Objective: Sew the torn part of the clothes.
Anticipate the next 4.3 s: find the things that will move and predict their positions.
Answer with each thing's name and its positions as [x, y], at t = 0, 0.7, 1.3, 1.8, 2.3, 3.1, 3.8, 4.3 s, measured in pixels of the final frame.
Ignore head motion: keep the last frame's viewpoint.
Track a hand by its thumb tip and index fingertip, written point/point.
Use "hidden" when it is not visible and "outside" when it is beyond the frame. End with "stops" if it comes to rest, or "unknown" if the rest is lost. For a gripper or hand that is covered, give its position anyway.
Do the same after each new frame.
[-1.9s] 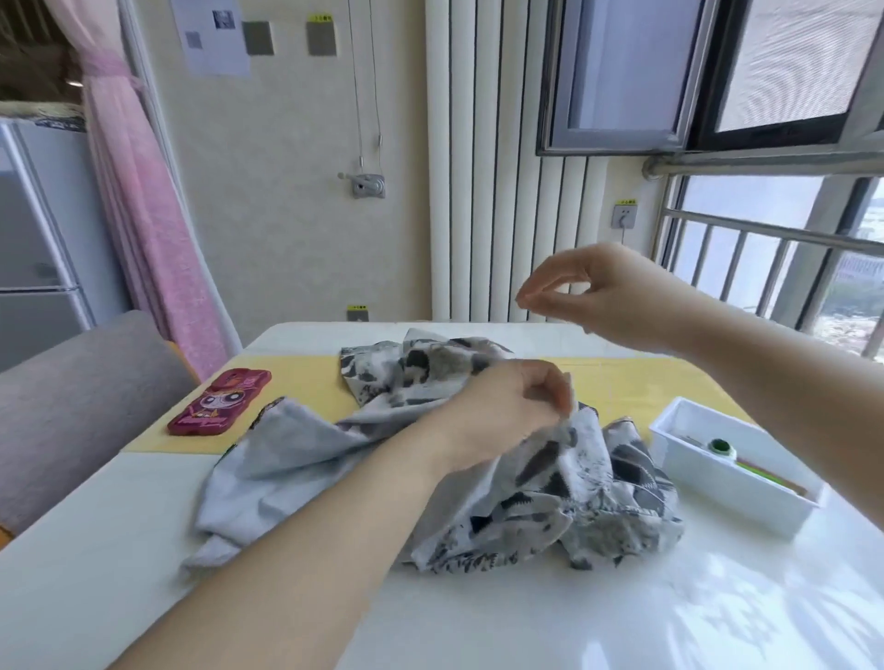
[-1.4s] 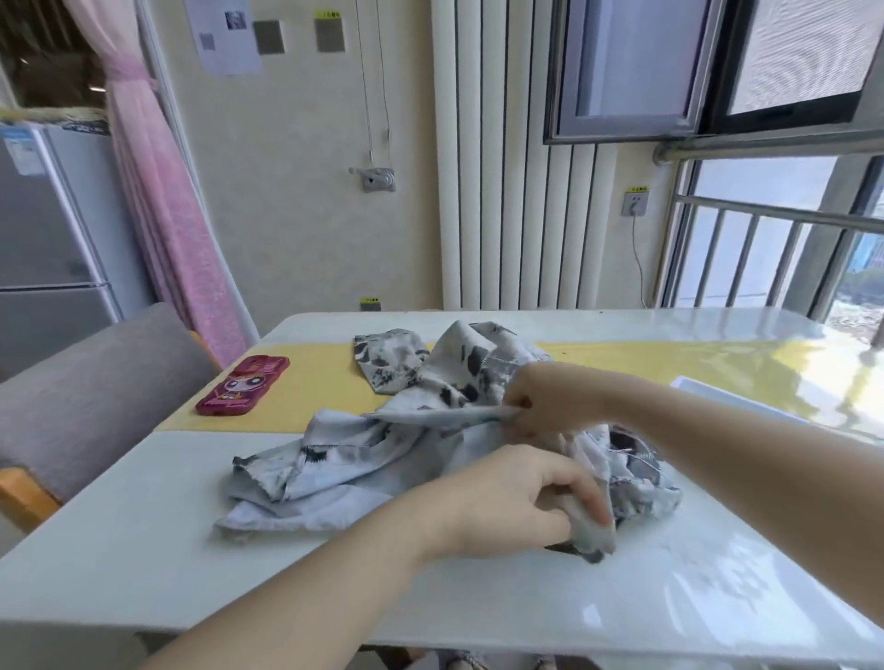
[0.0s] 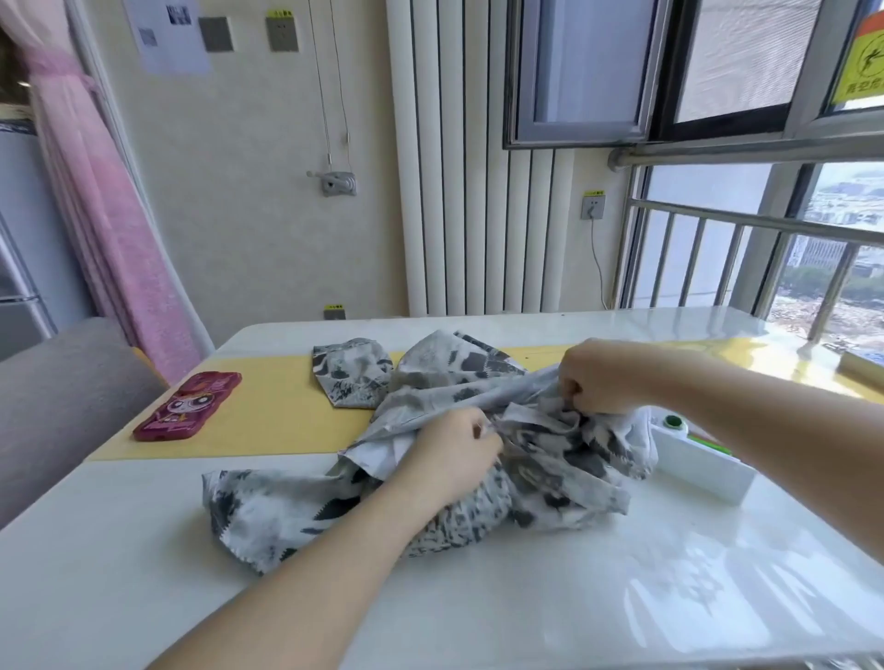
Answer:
gray patterned garment: [449, 407] [424, 459] [414, 497] [421, 491] [426, 485] [432, 437] [414, 301] [421, 408]
left hand: [497, 428]/[483, 447] [426, 284]/[438, 278] [401, 349]/[394, 336] [422, 349]/[408, 336] [411, 344]/[425, 334] [414, 383]/[398, 379] [289, 219]/[299, 243] [297, 307]/[284, 341]
right hand: [578, 388]/[594, 401] [480, 303]/[479, 305] [393, 367]/[403, 351] [406, 341]/[420, 345] [406, 336]/[404, 310] [445, 231]/[462, 251] [541, 31]/[536, 53] [489, 211]/[497, 210]

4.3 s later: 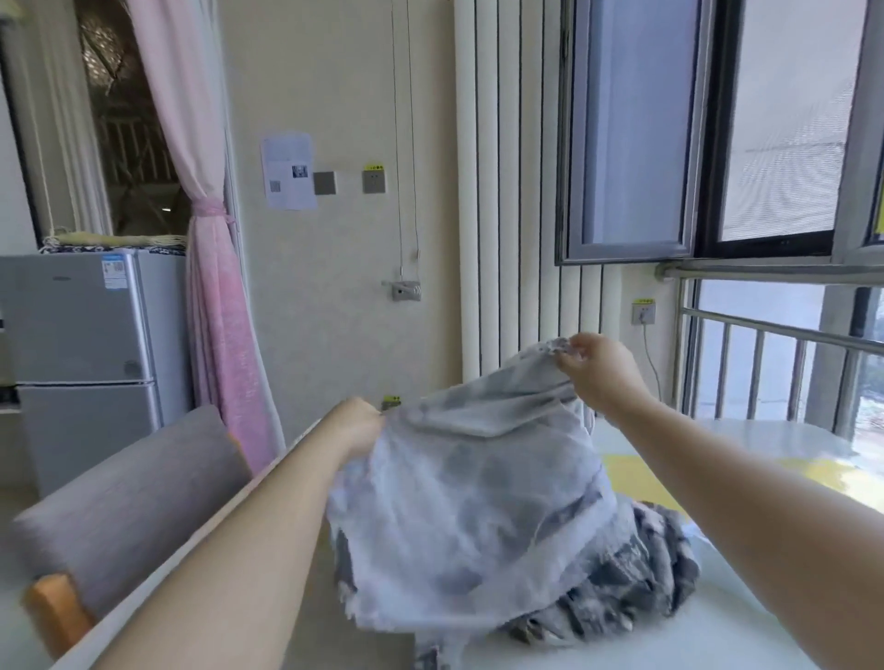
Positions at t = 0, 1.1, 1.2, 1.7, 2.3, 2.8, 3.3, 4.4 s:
gray patterned garment: [497, 518] [480, 513] [475, 529] [492, 555] [493, 565] [512, 574] [507, 564] [515, 559]
left hand: [392, 417]/[378, 446] [348, 424]/[355, 422] [342, 452]/[348, 452] [519, 473]/[504, 432] [509, 492]/[490, 480] [527, 517]/[517, 518] [528, 500]/[528, 509] [549, 491]/[553, 485]
right hand: [558, 347]/[564, 344] [551, 367]/[559, 387] [537, 390]/[547, 409] [496, 456]/[504, 467] [521, 495]/[517, 491] [530, 496]/[535, 512] [542, 487]/[553, 515] [545, 472]/[562, 506]

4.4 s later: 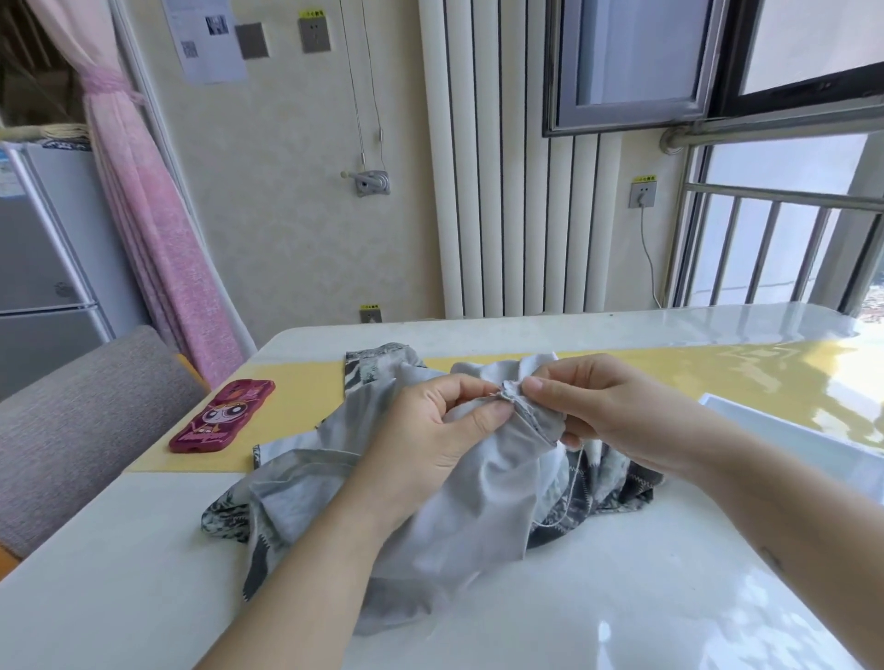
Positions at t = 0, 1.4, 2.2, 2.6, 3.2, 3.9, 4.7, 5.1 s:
gray patterned garment: [467, 490] [421, 483] [438, 500] [432, 521] [444, 503] [461, 456] [468, 474] [481, 488]
left hand: [512, 405]/[518, 398] [462, 397]/[456, 393] [471, 405]/[473, 413] [463, 418]/[468, 417] [478, 394]/[472, 395] [470, 368]/[461, 370] [490, 399]/[496, 387] [504, 436]/[514, 439]
right hand: [508, 381]/[529, 422] [446, 400]/[461, 399] [462, 415]/[462, 400] [458, 419]/[452, 412] [486, 378]/[492, 392] [479, 346]/[485, 360] [502, 365]/[501, 376] [504, 366]/[506, 381]

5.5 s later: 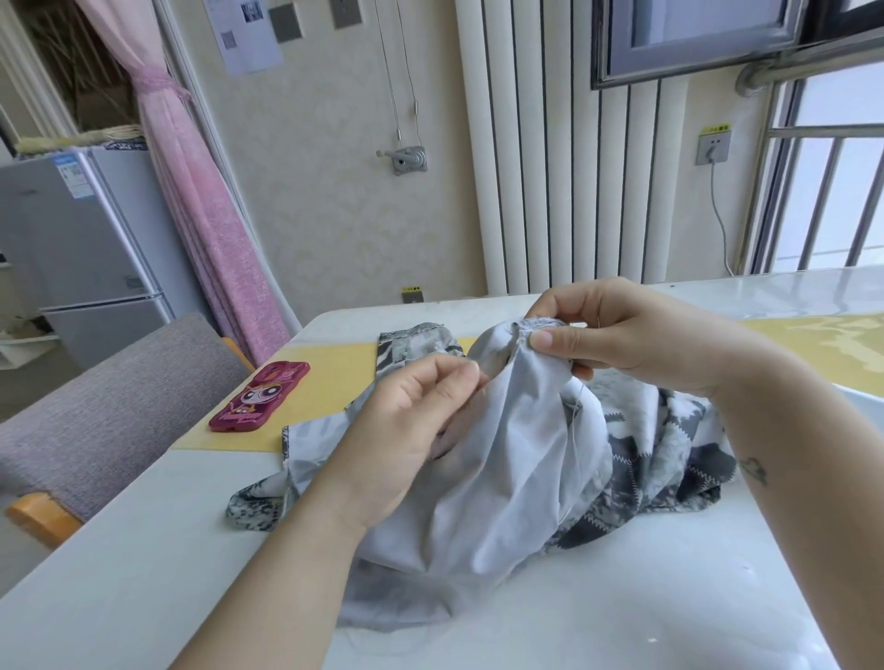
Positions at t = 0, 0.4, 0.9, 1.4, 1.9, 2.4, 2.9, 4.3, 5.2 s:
gray patterned garment: [490, 477] [493, 472] [475, 458] [479, 473] [480, 473] [486, 467] [482, 466] [477, 464] [472, 470]
sewing needle with white thread: hidden hidden hidden hidden hidden hidden hidden [561, 319] [499, 345]
left hand: [486, 373]/[498, 388] [495, 407]/[491, 409] [435, 289]/[425, 301] [452, 400]/[427, 427] [430, 397]/[417, 380] [507, 371]/[505, 373] [499, 359]/[508, 364] [488, 347]/[494, 348] [489, 338]/[499, 342]
right hand: [521, 341]/[536, 361] [529, 332]/[537, 354] [513, 297]/[513, 313] [500, 359]/[502, 368] [507, 367]/[503, 383] [510, 367]/[504, 384] [490, 368]/[499, 350] [574, 323]/[539, 323] [512, 352]/[501, 363]

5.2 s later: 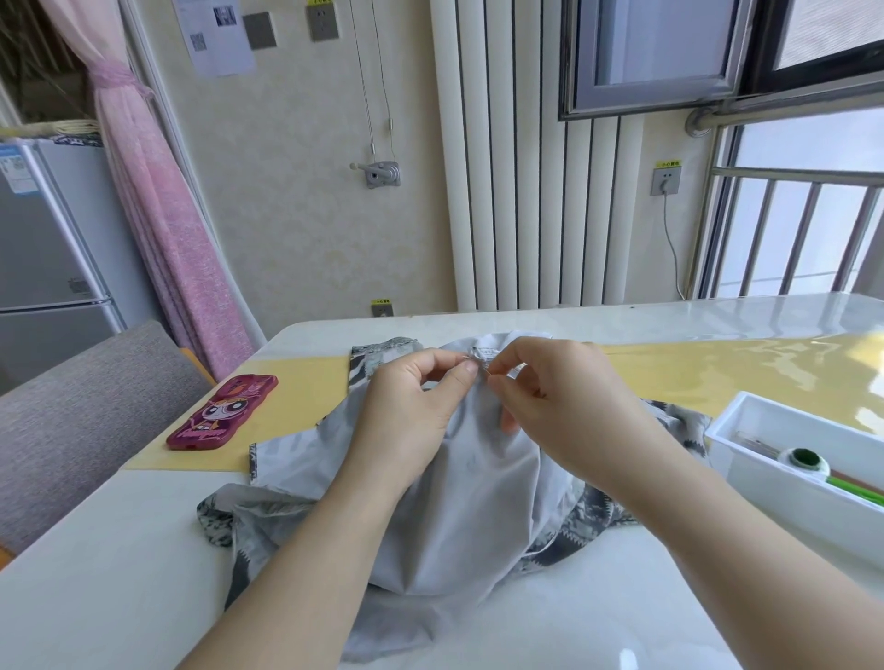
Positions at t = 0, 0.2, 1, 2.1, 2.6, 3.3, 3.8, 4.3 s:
sewing needle with white thread: [483, 366] [486, 365] [487, 368] [481, 372] [462, 336] [508, 270] [541, 221] [555, 259]
left hand: [473, 358]/[483, 363] [476, 359]/[486, 365] [481, 367]/[491, 367] [471, 367]/[471, 363] [483, 371]/[488, 372] [475, 379]/[486, 372] [457, 364]/[464, 352] [451, 360]/[455, 352]
right hand: [496, 373]/[484, 383] [495, 371]/[485, 380] [490, 366]/[491, 357] [499, 405]/[501, 396] [493, 342]/[492, 347] [518, 282]/[523, 297] [535, 243]/[547, 248] [567, 271]/[570, 287]

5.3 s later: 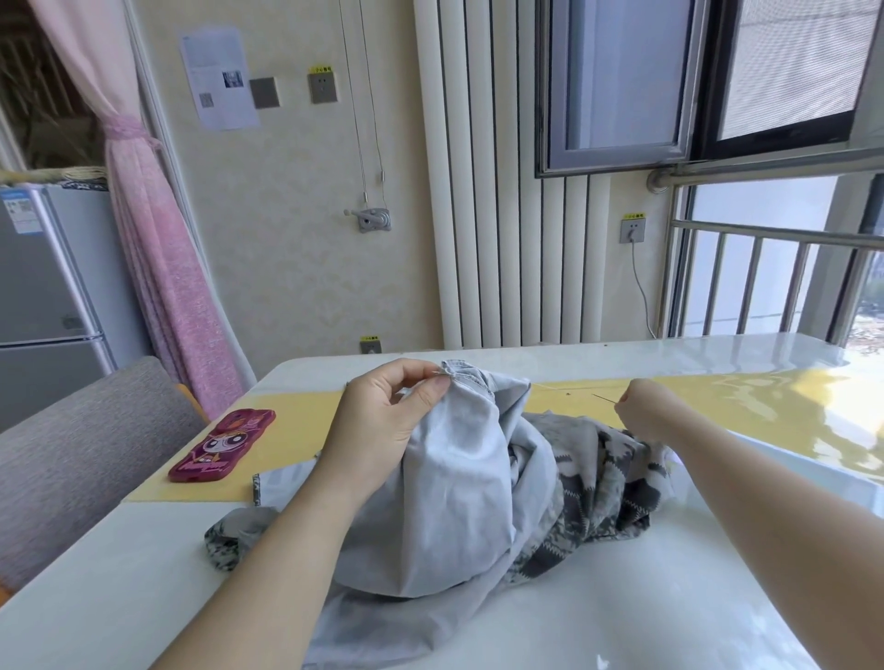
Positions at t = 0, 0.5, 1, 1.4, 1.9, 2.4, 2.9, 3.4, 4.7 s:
sewing needle with white thread: [605, 399] [587, 399] [608, 404] [570, 302] [480, 302] [459, 362] [485, 384] [490, 402] [479, 412]
left hand: [446, 376]/[450, 372] [432, 373]/[436, 372] [430, 369]/[438, 366] [444, 374]/[451, 374] [457, 367]/[465, 365] [483, 389]/[483, 392] [486, 426]/[495, 426] [485, 425]/[496, 426] [473, 431]/[480, 433]
right hand: [639, 410]/[633, 413] [597, 417]/[598, 422] [625, 399]/[634, 422] [569, 309]/[569, 313] [502, 338]/[507, 339] [469, 385]/[470, 390] [504, 415]/[500, 418] [509, 391]/[496, 402] [488, 401]/[478, 409]

